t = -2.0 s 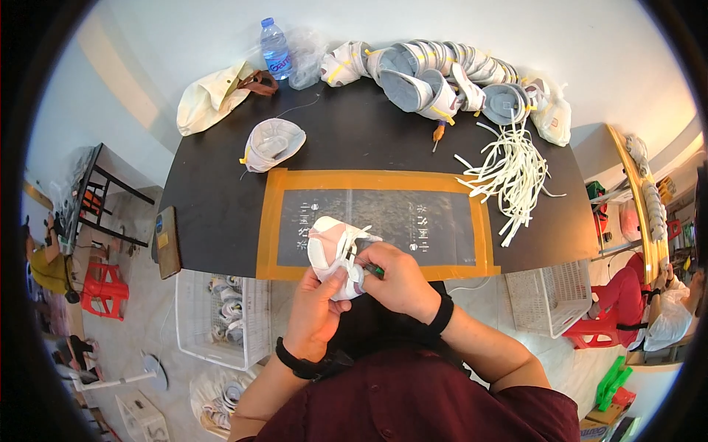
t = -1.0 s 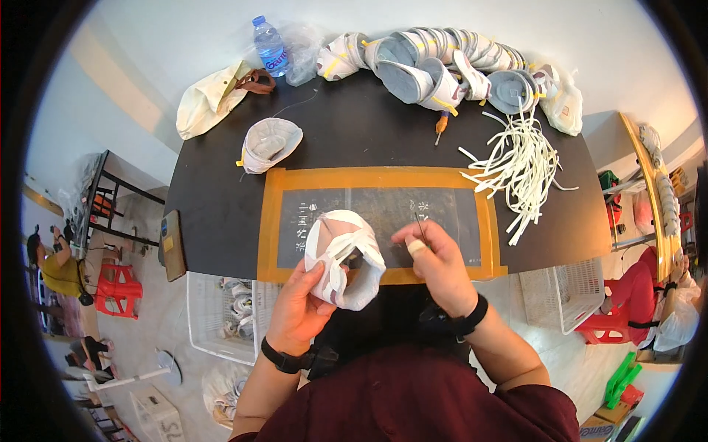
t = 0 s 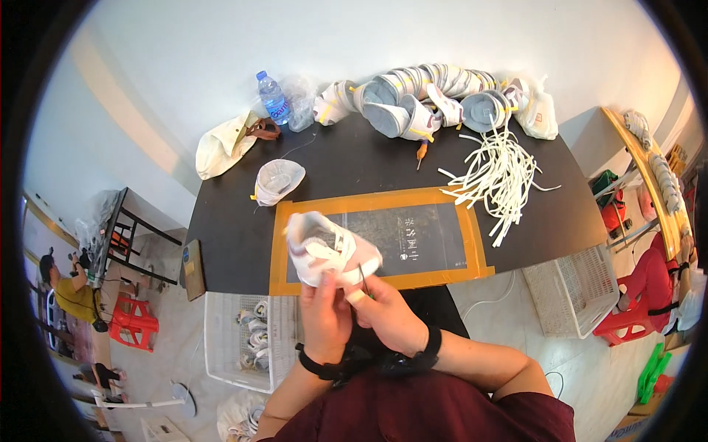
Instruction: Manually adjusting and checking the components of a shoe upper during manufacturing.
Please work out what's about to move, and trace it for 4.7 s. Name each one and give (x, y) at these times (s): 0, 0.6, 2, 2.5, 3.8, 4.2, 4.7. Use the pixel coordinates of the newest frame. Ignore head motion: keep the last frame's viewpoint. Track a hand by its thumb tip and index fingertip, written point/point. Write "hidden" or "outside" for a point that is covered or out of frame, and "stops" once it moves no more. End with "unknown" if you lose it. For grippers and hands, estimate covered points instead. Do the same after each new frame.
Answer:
white and pink laced shoe upper: (332, 252) (351, 284) (362, 292) (364, 292) (359, 284) (356, 280) (349, 263)
green-handled lacing hook: (364, 284) (384, 273) (414, 280) (401, 290) (401, 281) (393, 283) (385, 271)
left hand: (324, 277)/(323, 253) (335, 293)/(343, 260) (343, 299)/(351, 275) (347, 293)/(355, 270) (341, 286)/(349, 264) (348, 285)/(349, 264) (351, 278)/(343, 255)
right hand: (349, 290)/(340, 291) (358, 279)/(362, 273) (391, 281)/(389, 274) (377, 293)/(377, 285) (373, 281)/(378, 280) (367, 286)/(373, 281) (362, 269)/(368, 268)

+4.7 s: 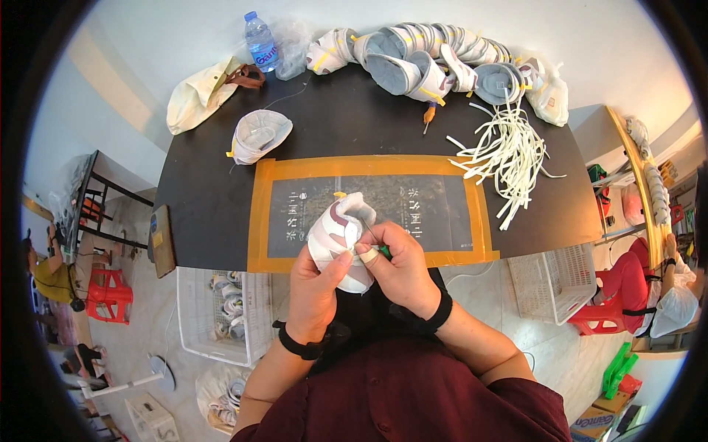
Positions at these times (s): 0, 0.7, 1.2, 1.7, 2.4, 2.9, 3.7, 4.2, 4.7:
white and pink laced shoe upper: (343, 240) (336, 237) (334, 234) (341, 229) (350, 228) (336, 233) (339, 242) (342, 242) (341, 259)
green-handled lacing hook: (384, 251) (385, 234) hidden hidden hidden (408, 243) (359, 226) (369, 219) (389, 236)
left hand: (346, 258)/(335, 229) (342, 252)/(327, 226) (340, 249)/(329, 225) (344, 245)/(341, 231) (351, 246)/(348, 244) (334, 242)/(335, 227) (330, 244)/(327, 220) (332, 245)/(330, 222) (314, 257)/(324, 226)
right hand: (357, 247)/(364, 246) (381, 245)/(387, 235) (368, 257)/(360, 249) (370, 246)/(364, 247) (360, 244)/(364, 238) (379, 245)/(378, 233) (354, 238)/(349, 228) (361, 226)/(354, 217) (367, 245)/(357, 235)

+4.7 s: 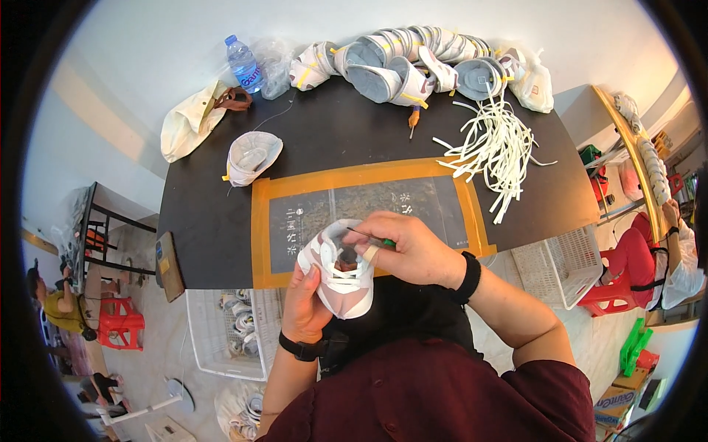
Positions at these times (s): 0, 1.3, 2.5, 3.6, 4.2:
white and pink laced shoe upper: (341, 269) (348, 266) (322, 219) (330, 217) (303, 236)
green-handled lacing hook: (384, 242) hidden (401, 243) hidden hidden
left hand: (315, 268)/(322, 238) (322, 281)/(330, 244) (349, 262)/(348, 249) (310, 246)/(312, 234) (321, 284)/(323, 269)
right hand: (364, 253)/(354, 244) (392, 265)/(372, 267) (385, 241)/(379, 229) (368, 261)/(347, 246) (336, 264)/(324, 247)

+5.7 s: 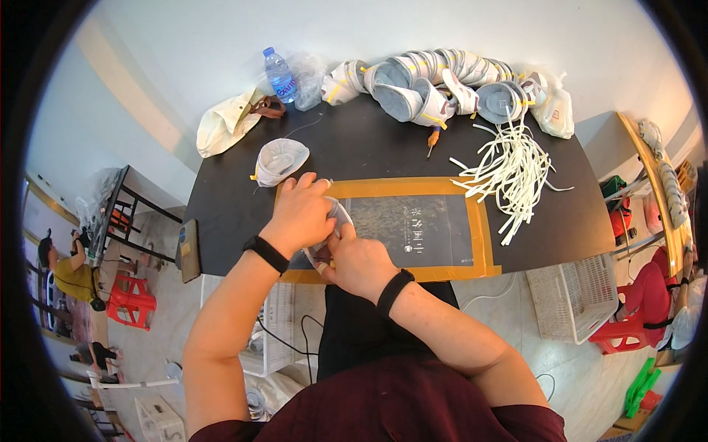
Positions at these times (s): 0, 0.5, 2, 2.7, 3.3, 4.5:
white and pink laced shoe upper: (330, 230) (323, 228) (316, 236) (314, 237) (323, 236) (326, 233)
left hand: (326, 220)/(324, 214) (314, 218)/(314, 214) (308, 222)/(302, 222) (309, 224)/(304, 224) (294, 240)/(304, 228) (314, 239)/(304, 240)
right hand: (320, 265)/(334, 232) (321, 265)/(332, 232) (319, 266)/(317, 225) (321, 267)/(320, 232) (340, 267)/(334, 250) (338, 269)/(326, 243)

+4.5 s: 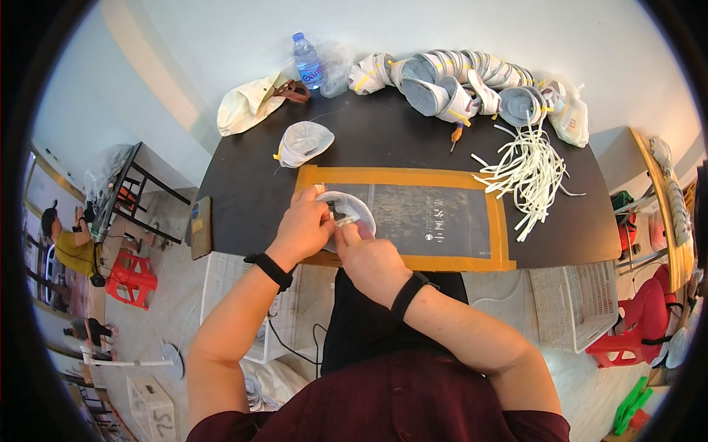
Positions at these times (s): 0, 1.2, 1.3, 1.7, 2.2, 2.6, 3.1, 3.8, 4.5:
left hand: (334, 223)/(324, 223) (325, 231)/(324, 228) (325, 231)/(323, 227) (325, 224)/(324, 221) (323, 215)/(320, 213) (329, 224)/(327, 220) (328, 223)/(327, 220) (319, 225)/(320, 217) (320, 216)/(321, 209)

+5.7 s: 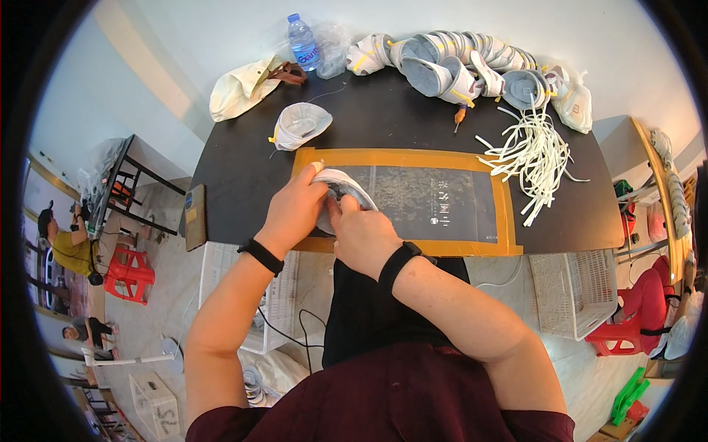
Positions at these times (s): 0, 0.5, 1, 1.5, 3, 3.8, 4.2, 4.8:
white and pink laced shoe upper: (343, 197) (343, 193) (342, 190) (342, 187) (373, 283) (374, 291) (346, 294) hidden
left hand: (321, 196)/(321, 193) (319, 193)/(322, 187) (318, 189)/(322, 181) (321, 182)/(322, 179) (338, 255)/(353, 252) (347, 296)/(332, 263) (348, 319)/(336, 290) (196, 268)/(181, 256)
right hand: (342, 239)/(338, 200) (342, 235)/(338, 199) (344, 234)/(340, 199) (344, 231)/(340, 199) (401, 303)/(391, 282) (401, 290)/(395, 293) (364, 293)/(344, 297) (405, 252)/(397, 244)

